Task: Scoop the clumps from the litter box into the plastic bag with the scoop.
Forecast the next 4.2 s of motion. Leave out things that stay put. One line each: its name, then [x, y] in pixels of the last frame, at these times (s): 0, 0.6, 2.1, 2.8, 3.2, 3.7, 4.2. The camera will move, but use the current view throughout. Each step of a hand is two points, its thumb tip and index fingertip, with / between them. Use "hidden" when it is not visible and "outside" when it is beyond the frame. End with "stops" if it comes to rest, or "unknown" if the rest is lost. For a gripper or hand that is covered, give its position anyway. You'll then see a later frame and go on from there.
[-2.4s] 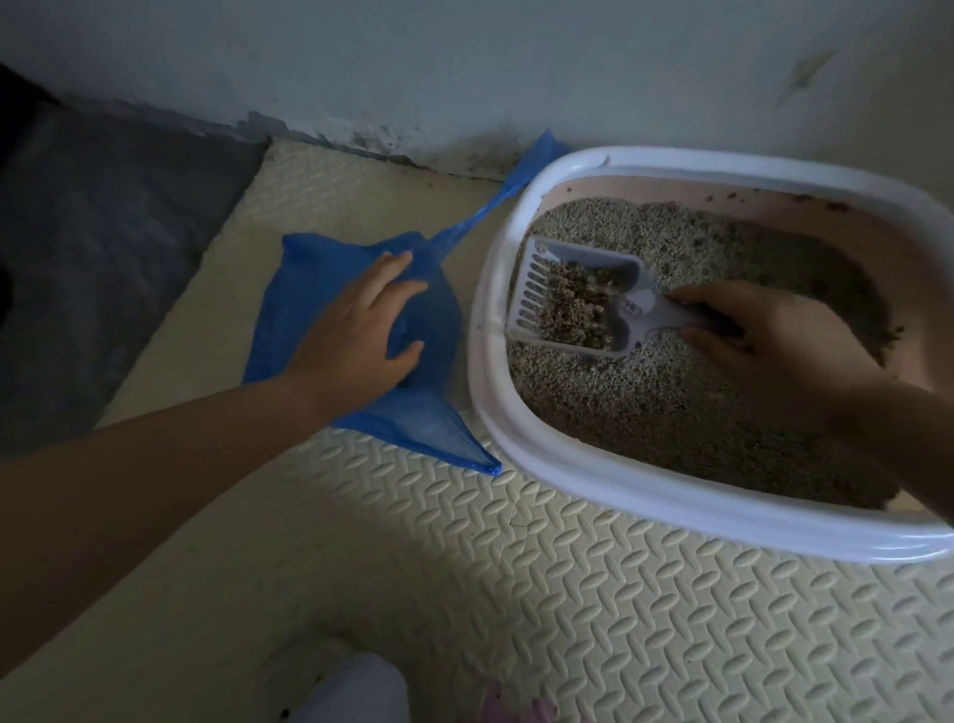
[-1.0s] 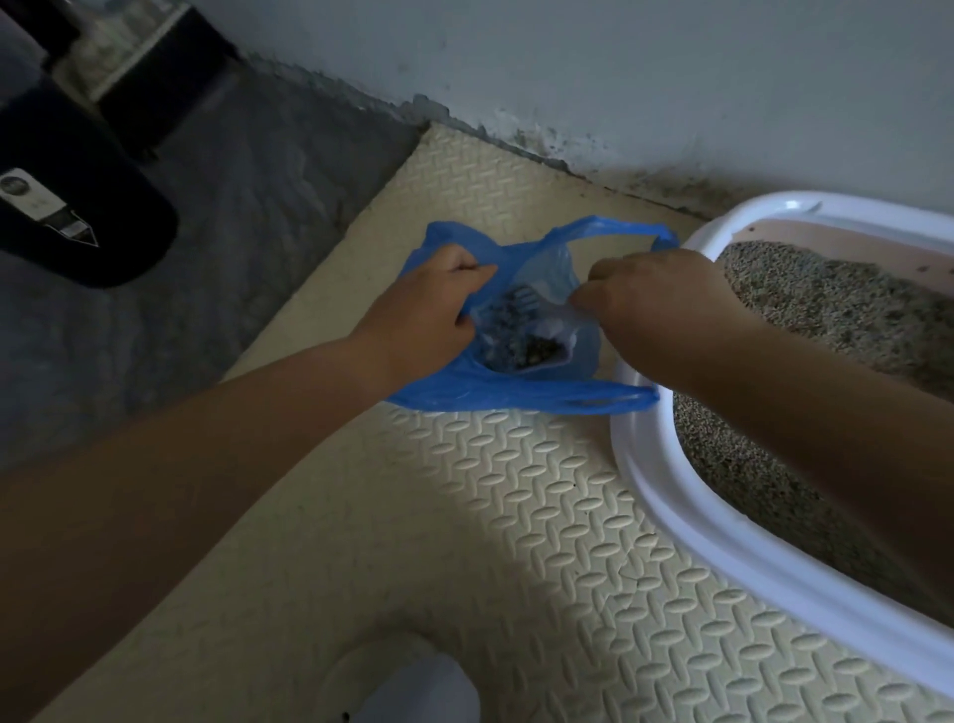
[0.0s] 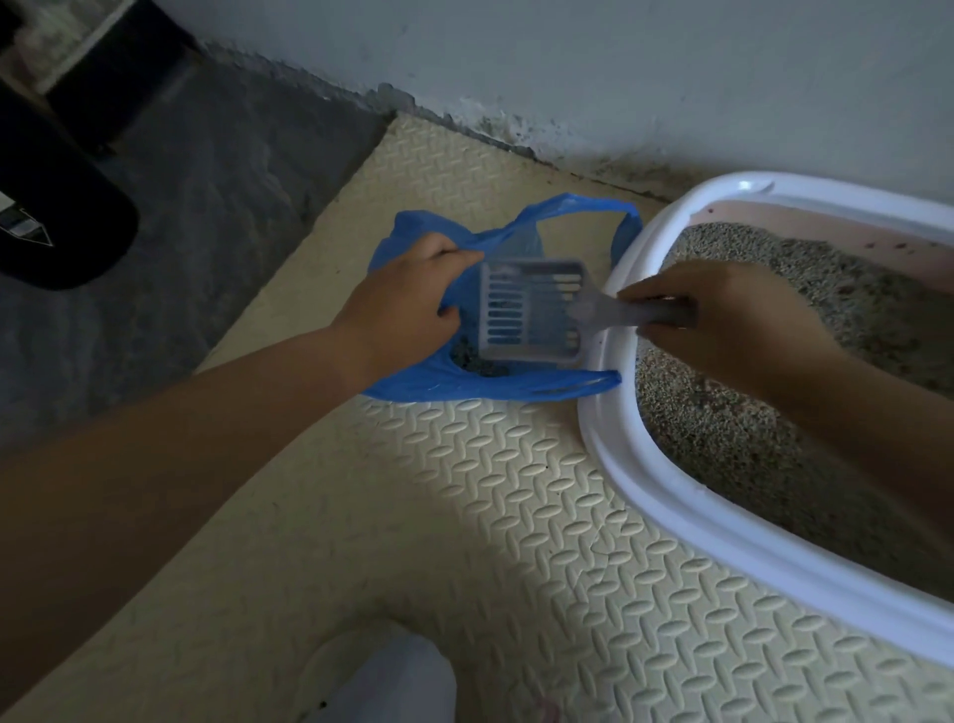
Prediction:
gray slotted litter scoop: [569, 312] [851, 400] [829, 375] [852, 365] [821, 406] [717, 322] [769, 330]
blue plastic bag: [470, 310] [490, 312] stops
left hand: [453, 303]/[476, 245] [666, 332]/[669, 277] [657, 309]/[670, 237] [659, 312]/[667, 240] [652, 310]/[664, 239] stops
right hand: [648, 326]/[621, 297] [935, 451]/[922, 404] [876, 430]/[863, 401] [903, 432]/[894, 394] [881, 435]/[864, 426] [759, 340]/[757, 346] [804, 380]/[799, 345]

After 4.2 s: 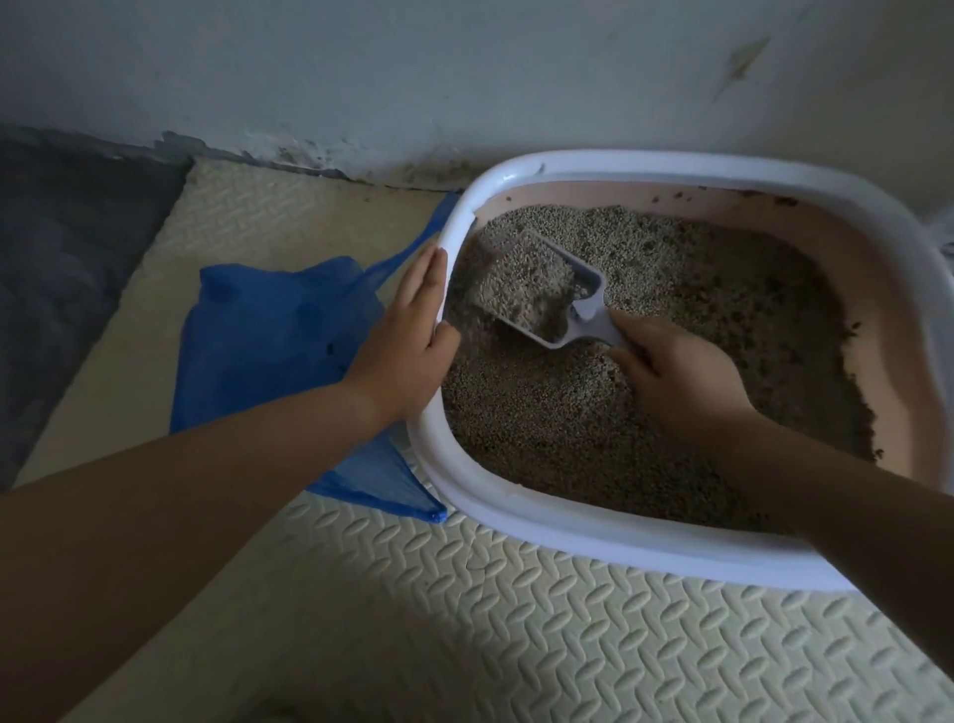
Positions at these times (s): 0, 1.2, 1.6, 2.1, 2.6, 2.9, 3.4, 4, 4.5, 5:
gray slotted litter scoop: [572, 306] [640, 348] [563, 286] [573, 285] [642, 338] [666, 330] [662, 356] [649, 369] [637, 386] [620, 362]
left hand: [446, 316]/[442, 245] [449, 312]/[442, 241] [450, 314]/[447, 246] [447, 315]/[442, 244] [450, 312]/[442, 241] [451, 310]/[443, 241] [451, 311]/[443, 241] [452, 313]/[442, 242] [453, 313]/[443, 244] [463, 304]/[443, 243]
right hand: [611, 347]/[603, 312] [684, 377]/[684, 387] [604, 303]/[599, 306] [591, 334]/[591, 327] [690, 392]/[671, 351] [714, 392]/[693, 347] [723, 405]/[706, 353] [718, 426]/[709, 382] [717, 415]/[696, 368] [698, 393]/[682, 350]

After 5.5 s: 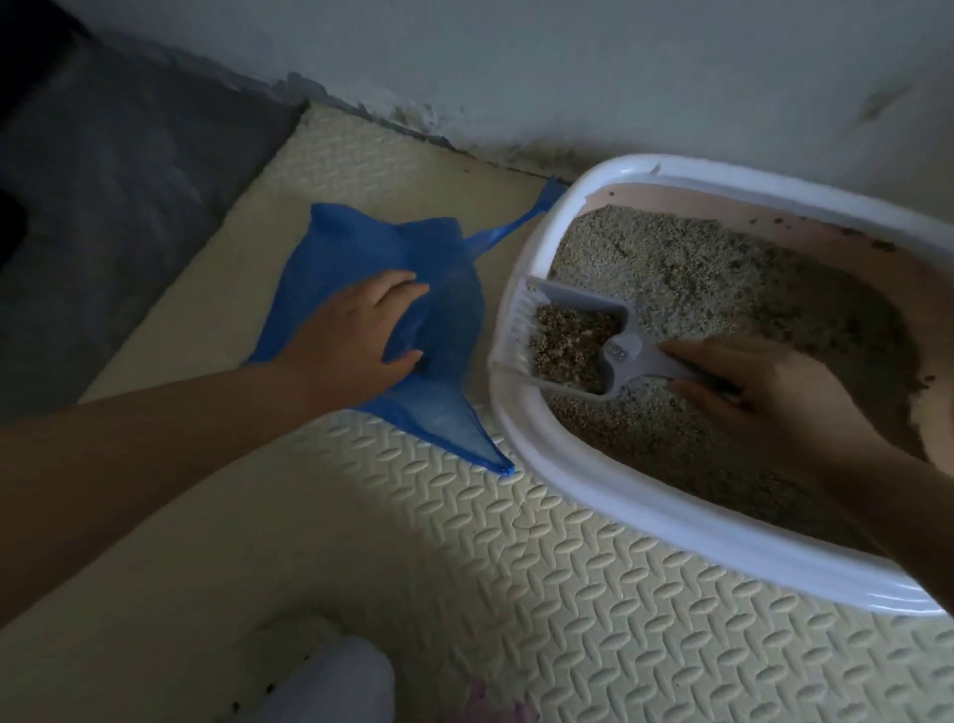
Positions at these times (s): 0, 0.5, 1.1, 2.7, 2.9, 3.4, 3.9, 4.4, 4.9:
gray slotted litter scoop: [604, 349] [493, 302] [388, 263] [743, 384] [669, 371] [599, 383] [670, 350] [706, 354] [656, 411]
blue plastic bag: [385, 321] [373, 308] [360, 295] [386, 282] stops
left hand: [413, 353]/[418, 288] [346, 279]/[370, 276] [315, 284]/[332, 237] [562, 297]/[541, 229] [553, 300]/[543, 229] [550, 294]/[542, 229] [551, 290]/[547, 230] [553, 290]/[548, 227] [539, 284]/[540, 235]
right hand: [678, 383]/[658, 346] [557, 332]/[541, 305] [476, 277]/[445, 269] [823, 405]/[810, 390] [715, 358]/[703, 351] [636, 410]/[636, 390] [707, 396]/[720, 373] [758, 404]/[764, 371] [704, 405]/[688, 386]

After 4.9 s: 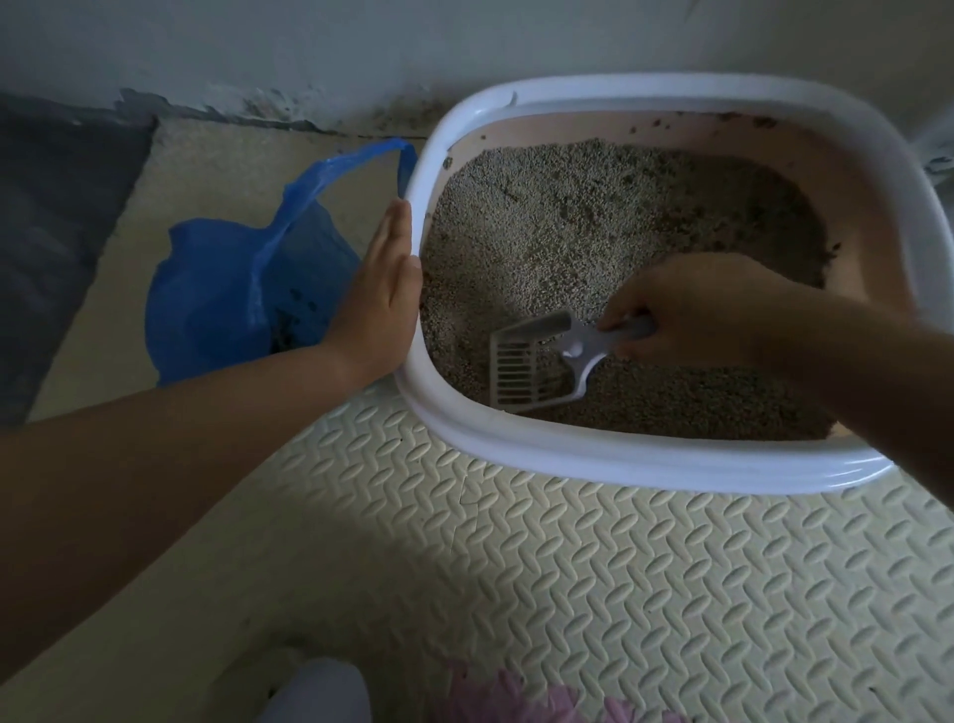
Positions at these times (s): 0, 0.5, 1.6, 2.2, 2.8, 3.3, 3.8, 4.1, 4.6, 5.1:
gray slotted litter scoop: [563, 353] [507, 340] [501, 311] [495, 295] [535, 229] [641, 208] [681, 272] [676, 272] [599, 214] [675, 229]
left hand: [409, 253]/[402, 200] [413, 256]/[403, 201] [412, 254]/[400, 200] [412, 257]/[402, 201] [413, 254]/[400, 198] [416, 255]/[404, 196] [468, 219]/[445, 152] [467, 211]/[446, 144] [468, 205]/[446, 139] [462, 216]/[446, 144]
right hand: [605, 336]/[589, 320] [544, 346]/[549, 327] [533, 322]/[540, 307] [515, 331]/[530, 321] [566, 290]/[577, 265] [679, 276]/[693, 244] [730, 306]/[732, 286] [734, 286]/[728, 278] [611, 250]/[629, 239] [696, 297]/[717, 272]

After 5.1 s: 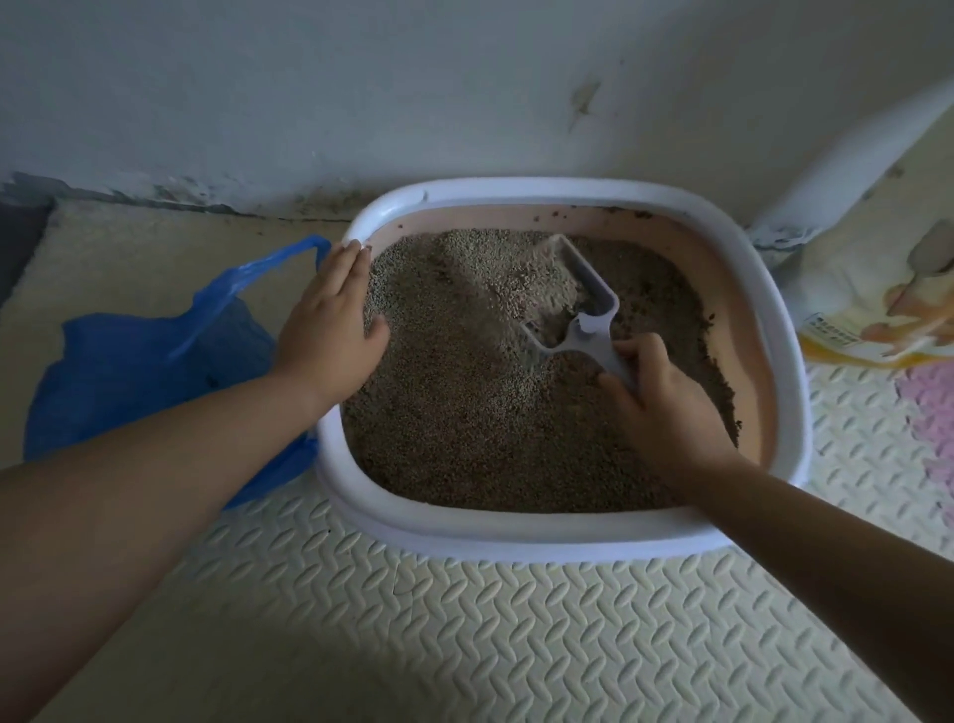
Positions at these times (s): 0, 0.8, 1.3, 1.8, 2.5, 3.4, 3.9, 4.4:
gray slotted litter scoop: [575, 316] [593, 343] [643, 380] [658, 416] [631, 390] [611, 312] [615, 328] [608, 329]
left hand: [382, 307]/[362, 241] [382, 312]/[362, 247] [445, 362]/[454, 302] [526, 484]/[539, 429] [515, 482]/[518, 433] [509, 469]/[525, 427] [515, 488]/[528, 444] [516, 500]/[527, 458]
right hand: [599, 377]/[614, 353] [623, 410]/[640, 385] [665, 433]/[682, 419] [689, 460]/[704, 447] [655, 422]/[678, 402] [641, 368]/[653, 349] [648, 390]/[662, 366] [645, 393]/[657, 368]

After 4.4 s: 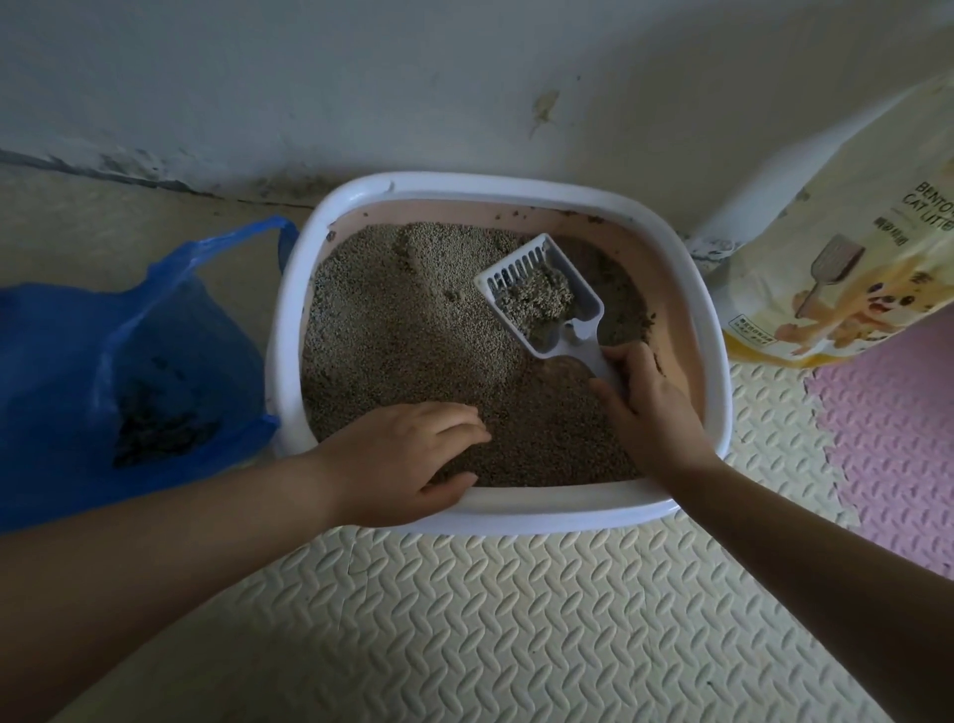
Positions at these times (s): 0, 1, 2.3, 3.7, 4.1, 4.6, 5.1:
gray slotted litter scoop: [560, 319] [561, 317] [361, 314] [125, 349] [205, 346] [516, 337] [535, 294]
blue plastic bag: [119, 376] [119, 376] [119, 376] [121, 376] [142, 373] [98, 361] [98, 361]
left hand: [472, 473]/[483, 437] [471, 470]/[482, 435] [164, 393]/[154, 335] [4, 395]/[20, 320] [55, 385]/[67, 321] [322, 337]/[322, 295] [357, 305]/[355, 272]
right hand: [592, 378]/[603, 356] [591, 382]/[601, 358] [416, 360]/[411, 335] [208, 345]/[134, 338] [287, 354]/[255, 333] [564, 368]/[553, 347] [574, 310]/[572, 325]

